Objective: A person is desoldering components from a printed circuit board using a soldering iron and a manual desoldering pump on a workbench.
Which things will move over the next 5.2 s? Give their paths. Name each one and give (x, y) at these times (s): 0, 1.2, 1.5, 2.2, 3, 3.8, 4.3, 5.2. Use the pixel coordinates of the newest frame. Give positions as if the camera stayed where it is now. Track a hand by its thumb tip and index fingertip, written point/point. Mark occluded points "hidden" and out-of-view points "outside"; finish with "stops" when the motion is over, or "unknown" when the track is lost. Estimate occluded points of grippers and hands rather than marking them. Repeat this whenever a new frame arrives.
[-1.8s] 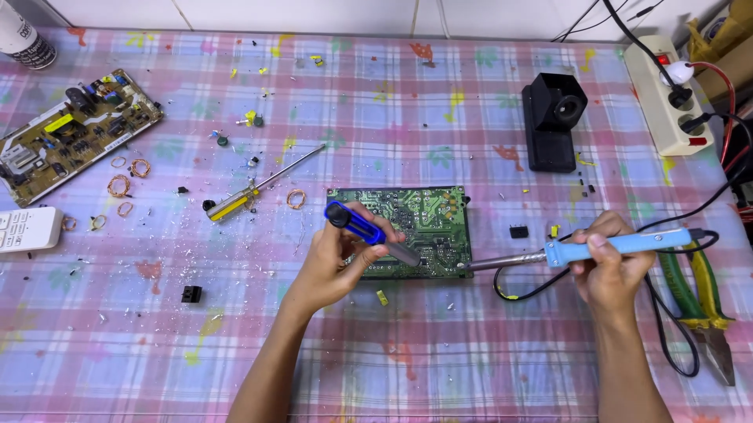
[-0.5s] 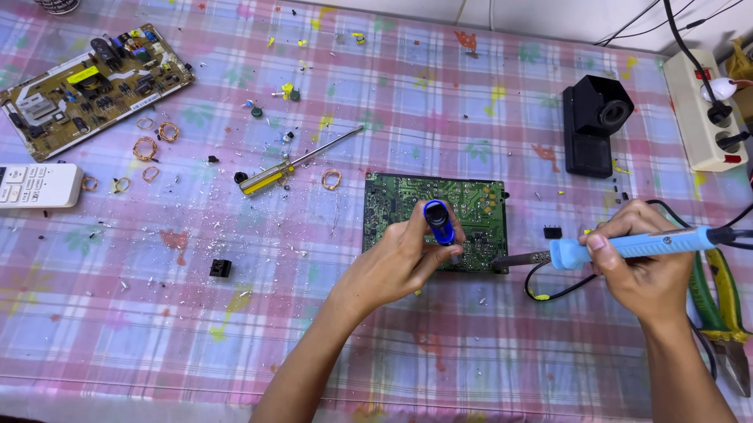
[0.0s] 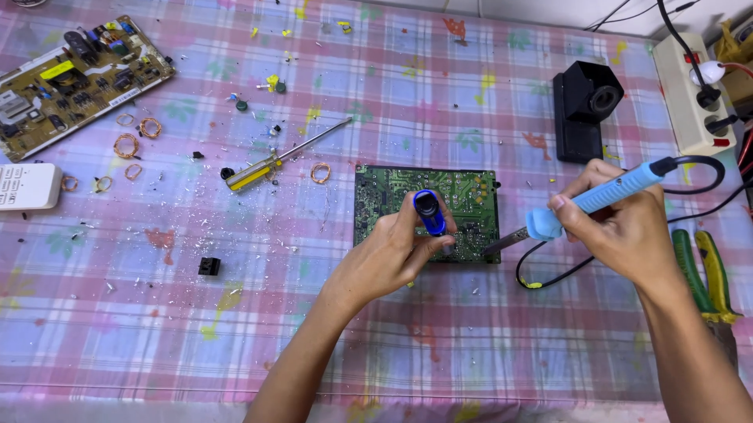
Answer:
light blue soldering iron: (576, 207) (574, 249) (578, 242) (574, 244) (578, 241) (575, 249) (568, 281) (582, 226)
blue and silver desoldering pump: (434, 222) (429, 215) (425, 212) (356, 228) (355, 224) (415, 202) (419, 204) (456, 247)
left hand: (449, 239)/(440, 218) (444, 229)/(435, 205) (439, 224)/(430, 199) (330, 220)/(378, 243) (352, 226)/(337, 202) (436, 208)/(426, 168) (440, 213)/(420, 183) (473, 270)/(467, 236)
right hand: (554, 195)/(563, 215) (553, 259)/(548, 249) (558, 253)/(550, 246) (556, 253)/(547, 246) (561, 248)/(555, 243) (553, 256)/(549, 254) (547, 281)/(549, 280) (554, 224)/(555, 232)

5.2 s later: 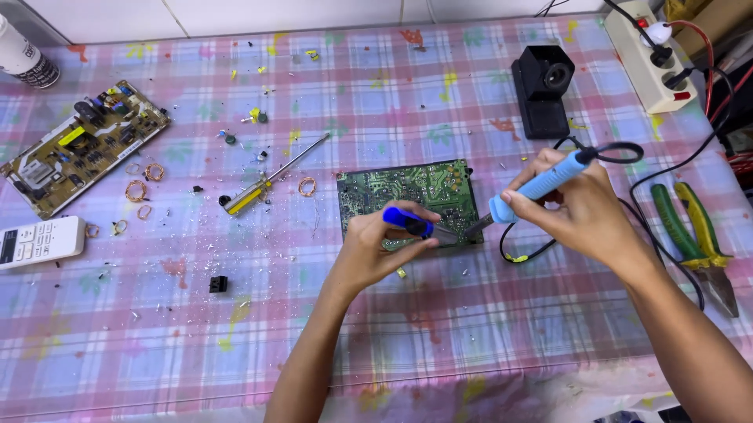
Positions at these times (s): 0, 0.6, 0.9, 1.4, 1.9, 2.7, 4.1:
light blue soldering iron: (532, 192) (538, 172) (542, 171) (599, 174) (627, 182) (631, 190) hidden
blue and silver desoldering pump: (420, 228) (435, 246) (436, 247) (433, 244) (446, 222) (428, 196) (391, 223)
left hand: (438, 246)/(427, 216) (449, 264)/(445, 238) (450, 265)/(446, 239) (449, 261)/(443, 237) (461, 242)/(456, 219) (443, 210)/(435, 185) (405, 236)/(392, 206)
right hand: (506, 194)/(511, 201) (526, 162)/(530, 181) (527, 160)/(529, 175) (586, 157)/(585, 170) (615, 164)/(612, 177) (633, 172)/(631, 182) (695, 191)/(696, 196)

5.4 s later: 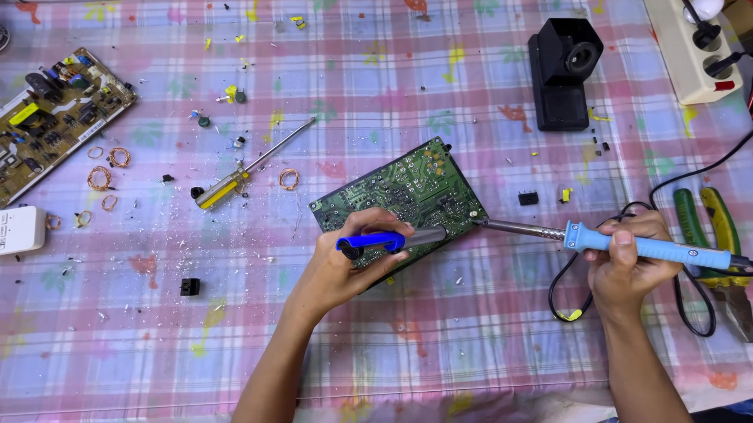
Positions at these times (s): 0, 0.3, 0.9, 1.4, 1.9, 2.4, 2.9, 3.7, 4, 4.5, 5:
light blue soldering iron: (612, 242) (610, 242) (605, 222) (595, 217) (593, 216) (594, 218) (589, 219) (591, 220) (602, 225) (603, 234) (604, 236)
blue and silver desoldering pump: (393, 241) (392, 242) (397, 245) (398, 245) (397, 244) (357, 221) (284, 251) (281, 242) (364, 255) (424, 251) (424, 243)
left hand: (404, 256)/(393, 220) (404, 257)/(393, 221) (407, 260)/(396, 224) (408, 261)/(397, 223) (409, 259)/(398, 222) (368, 227)/(338, 188) (202, 250)/(304, 238) (287, 257)/(274, 219) (392, 263)/(371, 252) (442, 264)/(422, 263) (436, 257)/(423, 242)
right hand: (622, 228)/(612, 237) (624, 228)/(613, 237) (609, 200)/(605, 218) (581, 193)/(584, 215) (575, 196)/(578, 213) (577, 201)/(580, 216) (571, 203)/(576, 211) (575, 204)/(580, 214) (597, 208)/(598, 221) (613, 217)/(610, 235) (617, 217)/(608, 235)

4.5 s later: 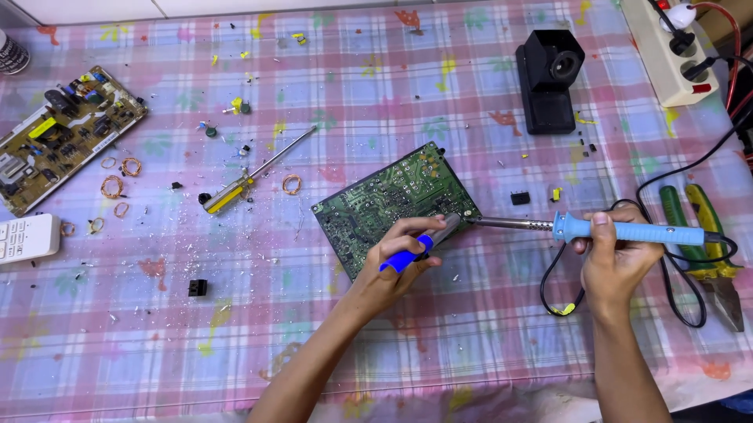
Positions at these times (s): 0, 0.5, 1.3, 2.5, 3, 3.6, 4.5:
light blue soldering iron: (591, 228) (592, 230) (593, 225) (604, 243) (594, 242) (593, 242) (581, 224)
blue and silver desoldering pump: (420, 246) (420, 237) (455, 220) (374, 208) stops
left hand: (437, 258)/(419, 257) (432, 251)/(418, 236) (468, 238)/(469, 215) (388, 219)/(370, 199) (389, 219)/(371, 200) (388, 220)/(372, 203) (391, 221)/(377, 199)
right hand: (599, 211)/(597, 228) (603, 211)/(595, 229) (603, 208)/(596, 223) (621, 226)/(615, 248) (612, 228)/(600, 241) (610, 225)/(599, 239) (582, 206)/(580, 218)

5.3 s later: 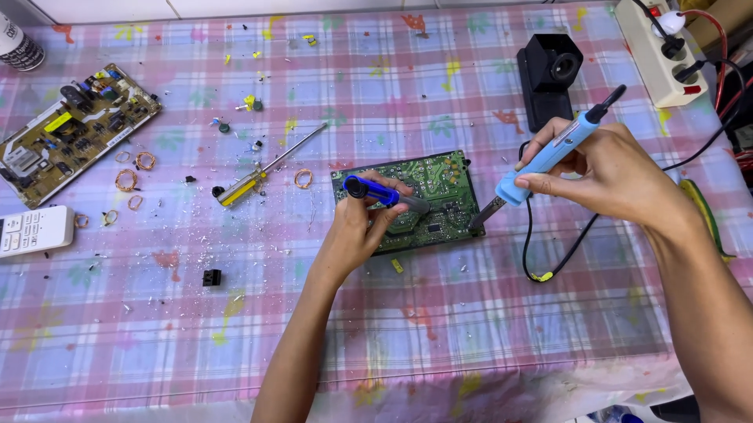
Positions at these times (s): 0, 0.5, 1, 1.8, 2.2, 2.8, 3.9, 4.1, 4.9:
light blue soldering iron: (538, 165) (533, 187) (535, 182) (528, 177) (522, 175) (521, 174) (553, 185) (546, 178) (559, 163)
green circuit board: (407, 203) (407, 201) (406, 202) (405, 200) (405, 199) (405, 199) (405, 203) (403, 192) (406, 173)
right hand: (519, 183)/(528, 172) (521, 200)/(518, 193) (524, 192)/(520, 186) (516, 190)/(514, 175) (510, 191)/(507, 176) (505, 190)/(521, 176) (532, 177)/(547, 178) (526, 168)/(544, 174) (547, 145)/(560, 156)

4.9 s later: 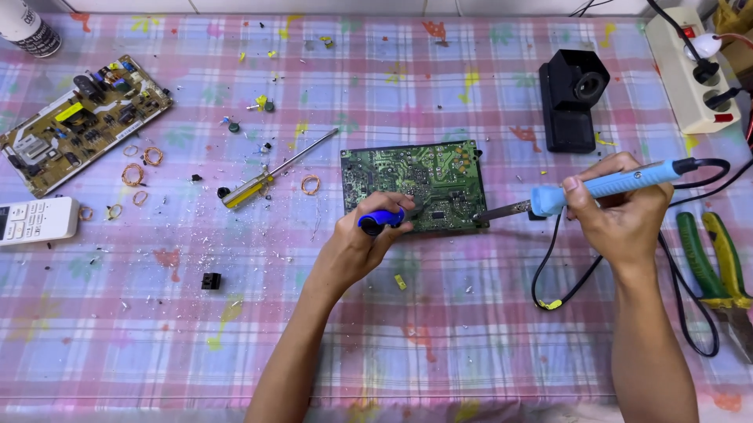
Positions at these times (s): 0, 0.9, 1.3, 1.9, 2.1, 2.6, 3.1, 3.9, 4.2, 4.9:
light blue soldering iron: (579, 193) (577, 196) (579, 199) (579, 189) (577, 174) (568, 171) (562, 171) stops
blue and silver desoldering pump: (392, 217) (391, 215) (345, 196) (306, 215) (307, 209) (308, 194) (385, 207) (405, 211) (408, 212) (413, 218)
left hand: (405, 226)/(393, 213) (406, 226)/(392, 213) (364, 195)/(341, 190) (230, 200)/(293, 200) (262, 190)/(278, 176) (294, 184)/(276, 164) (389, 199)/(371, 187) (418, 216)/(388, 193) (421, 217)/(395, 201) (425, 224)/(400, 208)
right hand: (568, 173)/(581, 185) (569, 179)/(585, 189) (571, 183)/(587, 191) (581, 168)/(593, 180) (585, 155)/(594, 170) (576, 156)/(577, 161) (570, 155)/(575, 163) (565, 155)/(568, 162) stops

